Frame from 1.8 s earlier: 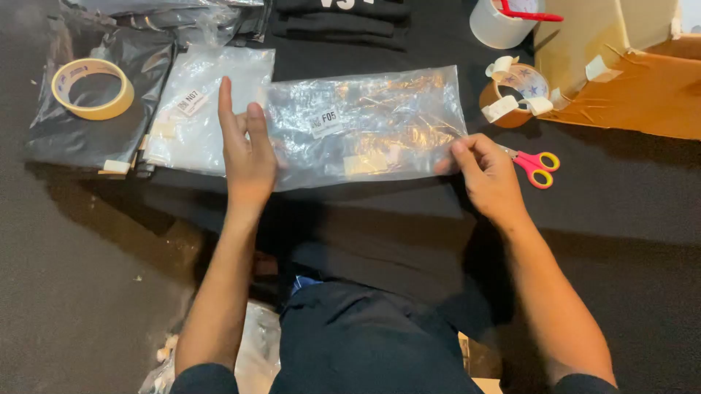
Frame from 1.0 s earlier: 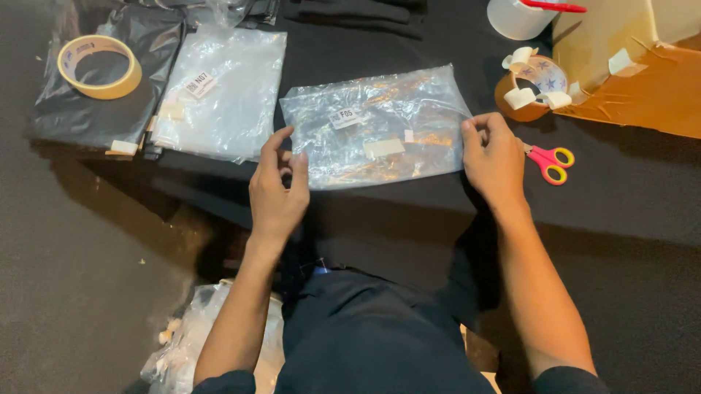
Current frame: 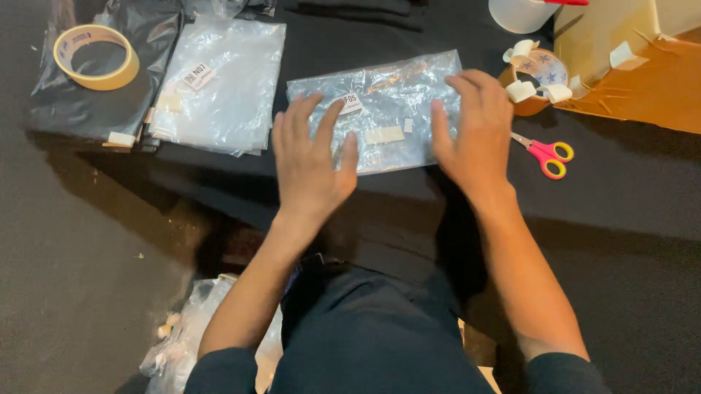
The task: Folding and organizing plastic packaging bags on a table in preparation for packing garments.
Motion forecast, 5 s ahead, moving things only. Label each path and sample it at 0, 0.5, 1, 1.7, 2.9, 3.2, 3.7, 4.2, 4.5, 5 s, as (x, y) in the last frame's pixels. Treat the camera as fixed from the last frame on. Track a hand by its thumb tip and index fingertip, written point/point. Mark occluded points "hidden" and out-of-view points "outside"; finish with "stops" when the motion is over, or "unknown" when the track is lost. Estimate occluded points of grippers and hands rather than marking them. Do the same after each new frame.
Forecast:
clear plastic bag labeled F05: (378, 113) (381, 118) (374, 120) (374, 121) (388, 120) (393, 120) (413, 127) (406, 132) (399, 129) (389, 123)
left hand: (350, 136)/(340, 105) (386, 121)/(374, 85) (384, 120)/(371, 86) (383, 119)/(370, 87) (326, 148)/(291, 112) (327, 142)/(299, 94) (349, 142)/(341, 117) (350, 133)/(344, 108) (357, 137)/(355, 119) (408, 115)/(395, 81)
right hand: (438, 104)/(450, 80) (389, 108)/(392, 71) (386, 106)/(393, 67) (383, 109)/(390, 72) (384, 63)/(369, 48) (343, 199)/(355, 144) (442, 152)/(431, 145) (454, 165)/(485, 117) (436, 115)/(450, 73) (377, 140)/(389, 91)

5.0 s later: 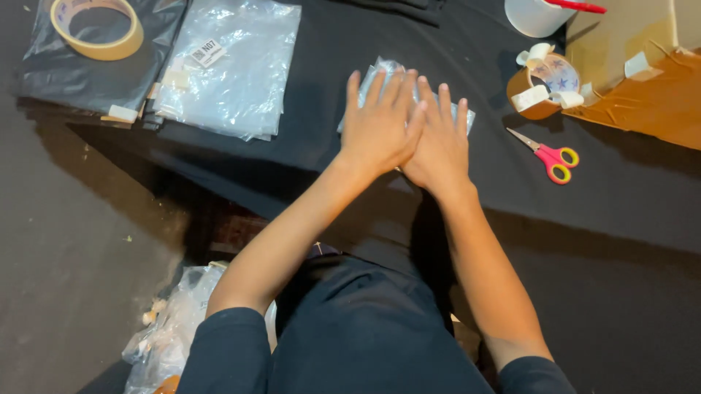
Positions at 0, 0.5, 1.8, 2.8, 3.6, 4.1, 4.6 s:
clear plastic bag labeled F05: (405, 114) (406, 119) (392, 59) (242, 60) (226, 61) stops
clear plastic bag labeled N02: hidden hidden hidden outside outside outside (422, 77)
folded black garment: hidden hidden hidden outside outside outside (420, 67)
left hand: (424, 108)/(412, 72) (404, 108)/(397, 77) (340, 73)/(332, 36) (236, 65)/(225, 27) (221, 26)/(227, 6) outside (346, 67)/outside
right hand: (389, 131)/(404, 82) (400, 116)/(401, 85) (412, 62)/(402, 49) (254, 38)/(277, 16) outside unknown

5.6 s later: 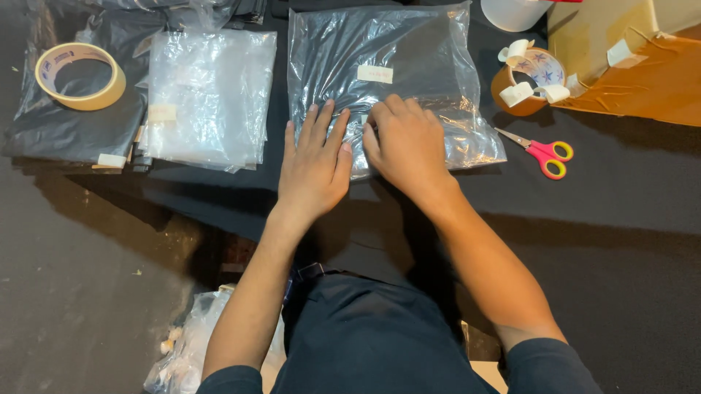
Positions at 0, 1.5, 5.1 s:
clear plastic bag labeled N02: (389, 90) (393, 90) (407, 83)
folded black garment: (386, 82) (394, 85) (421, 68)
left hand: (346, 146)/(346, 111) (445, 133)/(461, 107) (470, 41)/(472, 12)
right hand: (366, 129)/(375, 129) (462, 133)/(459, 122) outside/(524, 4)

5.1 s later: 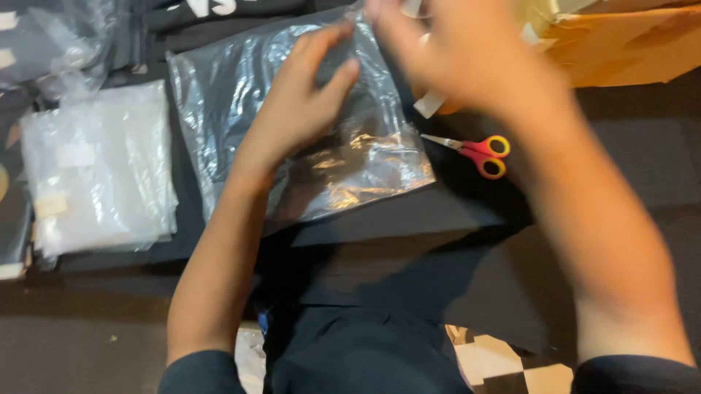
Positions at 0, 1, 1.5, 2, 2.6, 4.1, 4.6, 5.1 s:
clear plastic bag labeled N02: (301, 120) (290, 168) (291, 166) (294, 169) (352, 211) (220, 180) (233, 182) (220, 166)
folded black garment: (296, 115) (271, 152) (271, 152) (286, 149) (342, 201) hidden outside outside
left hand: (352, 66)/(350, 30) (278, 287)/(279, 266) (286, 235)/(277, 230) (185, 194)/(208, 178) (242, 194)/(230, 186) (158, 270)/(158, 267) (178, 271)/(173, 264) (175, 262)/(166, 252)
right hand: (377, 14)/(398, 16) (371, 257)/(374, 242) (343, 267)/(335, 253) (321, 209)/(306, 185) (441, 207)/(435, 177) unknown

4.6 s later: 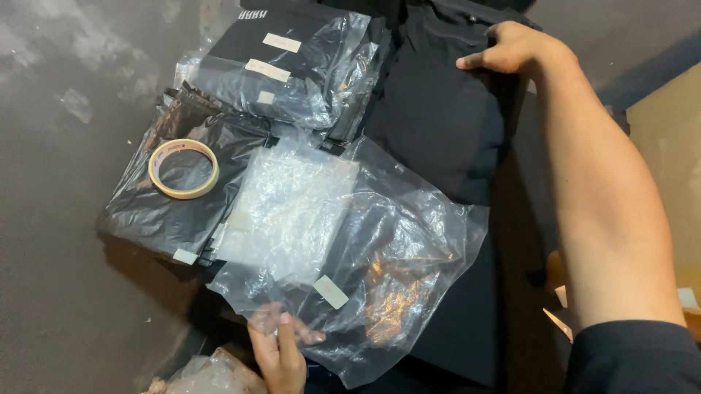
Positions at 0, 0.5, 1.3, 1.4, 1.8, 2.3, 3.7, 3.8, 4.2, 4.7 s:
clear plastic bag labeled N02: (361, 260) (366, 248) (413, 277) (411, 270) (425, 277) (434, 289) (414, 226) (423, 240) (426, 247) (407, 258)
folded black garment: (444, 104) (435, 78) (435, 78) hidden hidden hidden hidden hidden hidden hidden
left hand: (286, 317)/(280, 306) (297, 314)/(287, 297) (313, 265)/(282, 235) (325, 231)/(297, 198) (309, 328)/(280, 262) (291, 293)/(288, 258) (330, 123)/(329, 118) (326, 129)/(325, 119) (315, 156)/(319, 139) (258, 247)/(276, 218)
right hand: (459, 64)/(489, 35) (448, 45)/(465, 13) (509, 339)/(526, 326) (492, 377)/(541, 346) (498, 381)/(547, 356) outside/(548, 386) (317, 353)/(318, 307) (302, 348)/(297, 318) (390, 389)/(376, 372) (467, 339)/(453, 319)

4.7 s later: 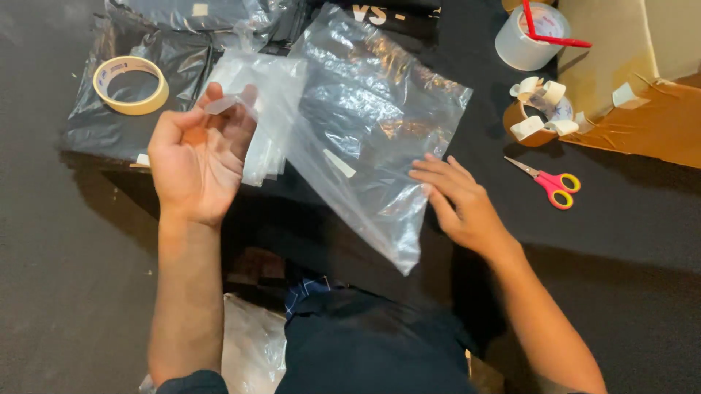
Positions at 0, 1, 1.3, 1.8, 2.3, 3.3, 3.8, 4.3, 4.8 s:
clear plastic bag labeled N02: (361, 131) (405, 148) (402, 134) (401, 143) (399, 141) (383, 142) (383, 144) (383, 143) (389, 143)
left hand: (202, 118)/(216, 92) (304, 159)/(310, 175) (310, 155)/(305, 155) (312, 163)/(313, 153) (371, 156)/(366, 134) (461, 88)/(453, 99) (470, 85)/(467, 102) (495, 92)/(483, 96) (433, 93)/(434, 76)
right hand: (428, 190)/(412, 176) (512, 165)/(499, 185) (506, 157)/(505, 168) (508, 168)/(513, 153) (459, 175)/(462, 153) (459, 187)/(455, 167) (459, 188)/(454, 169) (460, 187)/(456, 167) (470, 177)/(470, 157)

